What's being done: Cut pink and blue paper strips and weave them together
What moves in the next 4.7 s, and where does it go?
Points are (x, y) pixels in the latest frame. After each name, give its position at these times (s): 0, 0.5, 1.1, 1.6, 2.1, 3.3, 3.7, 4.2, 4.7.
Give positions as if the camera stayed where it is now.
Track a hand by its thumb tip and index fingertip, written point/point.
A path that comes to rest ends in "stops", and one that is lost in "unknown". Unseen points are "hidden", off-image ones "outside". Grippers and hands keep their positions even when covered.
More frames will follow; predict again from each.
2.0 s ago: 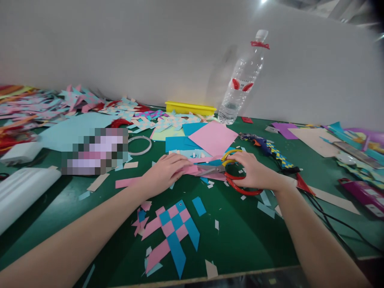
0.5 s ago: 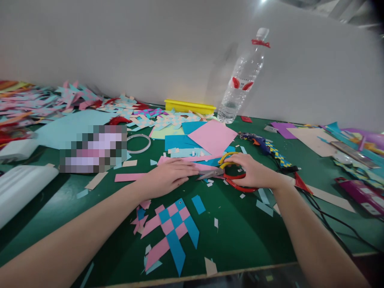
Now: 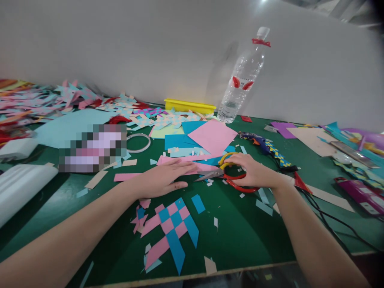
red and yellow scissors: (225, 173) (223, 173) (219, 175) (215, 175) (224, 173) (222, 173) (221, 173) (218, 174) (217, 174)
narrow pink paper strip: (128, 177) (128, 177) (128, 177) (128, 177) (136, 182) hidden hidden hidden hidden
left hand: (188, 185)/(199, 168) (188, 189)/(199, 167) (189, 191)/(199, 167) (190, 192)/(199, 167) (193, 173)/(204, 158) (179, 171)/(202, 168) (174, 171)/(201, 169) stops
right hand: (232, 181)/(222, 167) (231, 182)/(220, 169) (225, 183)/(216, 170) (222, 185)/(212, 172) (233, 182)/(222, 168) (230, 182)/(219, 168) (229, 182)/(218, 169) (226, 183)/(216, 169) (223, 184)/(214, 171)

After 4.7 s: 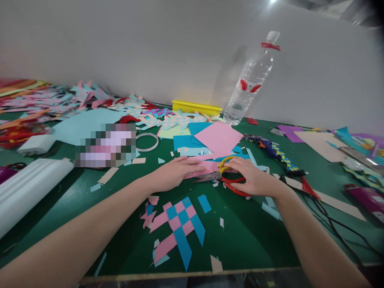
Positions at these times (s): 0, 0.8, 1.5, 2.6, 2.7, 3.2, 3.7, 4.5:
red and yellow scissors: (223, 175) (226, 174) (233, 163) (226, 173) stops
left hand: (181, 170)/(208, 169) (186, 163)/(202, 160) (188, 168)/(185, 169) (198, 170)/(194, 172) (198, 170)/(195, 172) (191, 174)/(197, 173) (191, 171)/(201, 168) (188, 171)/(202, 171)
right hand: (229, 185)/(220, 172) (234, 183)/(225, 170) (237, 171)/(237, 158) (233, 182)/(225, 169) stops

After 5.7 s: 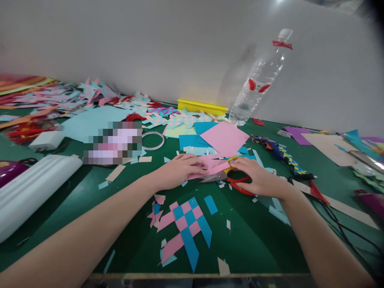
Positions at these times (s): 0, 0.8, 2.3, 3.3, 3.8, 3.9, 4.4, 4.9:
red and yellow scissors: (229, 176) (222, 177) (249, 158) (234, 178) (233, 178) (231, 178) (229, 180) (227, 178)
left hand: (195, 173)/(208, 175) (195, 173)/(208, 175) (194, 168)/(191, 169) (196, 177)/(200, 170) (196, 175)/(198, 170) (196, 175)/(199, 170) (196, 175)/(201, 171) (200, 174)/(202, 174)
right hand: (234, 184)/(227, 169) (227, 188)/(220, 173) (250, 168)/(249, 149) (242, 186)/(230, 170) (242, 187)/(227, 168) (240, 188)/(226, 167) (238, 189)/(228, 170) (236, 188)/(225, 172)

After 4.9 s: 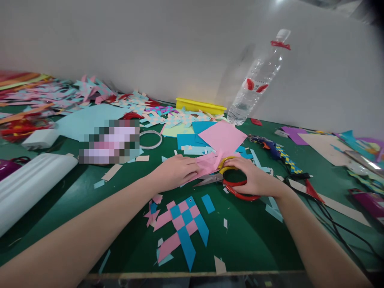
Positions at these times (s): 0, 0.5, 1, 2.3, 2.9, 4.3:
red and yellow scissors: (224, 178) (222, 177) (219, 177) (211, 181) (208, 182) (206, 185)
right hand: (233, 187)/(222, 172) (232, 187)/(220, 171) (229, 186)/(217, 171) (221, 190)/(210, 177) (218, 191)/(208, 178) (216, 193)/(205, 180)

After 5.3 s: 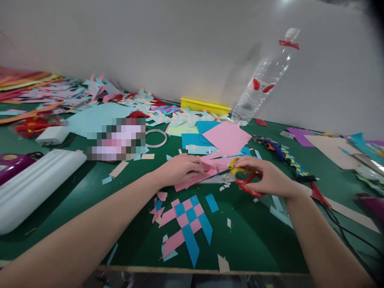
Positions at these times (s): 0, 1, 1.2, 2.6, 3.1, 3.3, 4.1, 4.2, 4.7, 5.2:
red and yellow scissors: (236, 176) (243, 150) (243, 148) (208, 135) (219, 137) stops
wide pink paper strip: (216, 164) (219, 162) (220, 163) (213, 154) (202, 136) (193, 136) (198, 143) (199, 143) (200, 139) (193, 130)
narrow pink paper strip: (196, 180) (211, 181) (211, 182) (207, 177) (202, 173) stops
left hand: (202, 173)/(206, 176) (191, 169)/(199, 171) (194, 168)/(199, 170) (196, 157)/(194, 160) (178, 136)/(179, 139) (169, 132)/(174, 131) (176, 137)/(172, 131) (177, 139)/(174, 130) (186, 147)/(188, 146) (188, 151)/(186, 134)
right hand: (242, 184)/(232, 169) (245, 157)/(250, 146) (246, 155)/(252, 144) (224, 131)/(220, 129) (252, 138)/(250, 130) (244, 142)/(241, 137) (240, 144)/(235, 141) (240, 143)/(236, 141) (240, 144)/(236, 141) (237, 146)/(235, 140)

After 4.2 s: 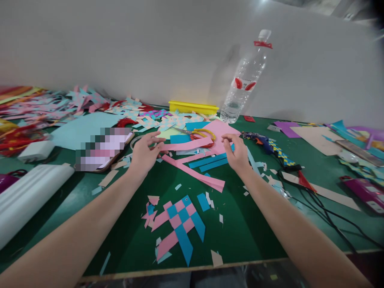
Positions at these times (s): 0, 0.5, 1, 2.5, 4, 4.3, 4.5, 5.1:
wide pink paper strip: (186, 145) (187, 141) (179, 132) (177, 137) stops
narrow pink paper strip: (208, 180) (208, 180) (208, 180) (204, 180) (201, 173) (201, 173) (201, 173) (153, 170)
narrow pink paper strip: (193, 173) (193, 173) (193, 173) (195, 177) (191, 172) (199, 158) (201, 155) hidden
left hand: (165, 143)/(162, 134) (174, 150)/(177, 148) (177, 153)/(174, 137) (190, 175)/(192, 173) (192, 168)/(194, 163) (193, 168)/(194, 163) (193, 165)/(195, 153) (195, 164)/(198, 159)
right hand: (226, 141)/(222, 139) (226, 142)/(222, 139) (224, 144)/(221, 138) (221, 146)/(218, 140) (223, 144)/(217, 160) (213, 150)/(220, 154) (214, 147)/(219, 142) (194, 170)/(188, 170)

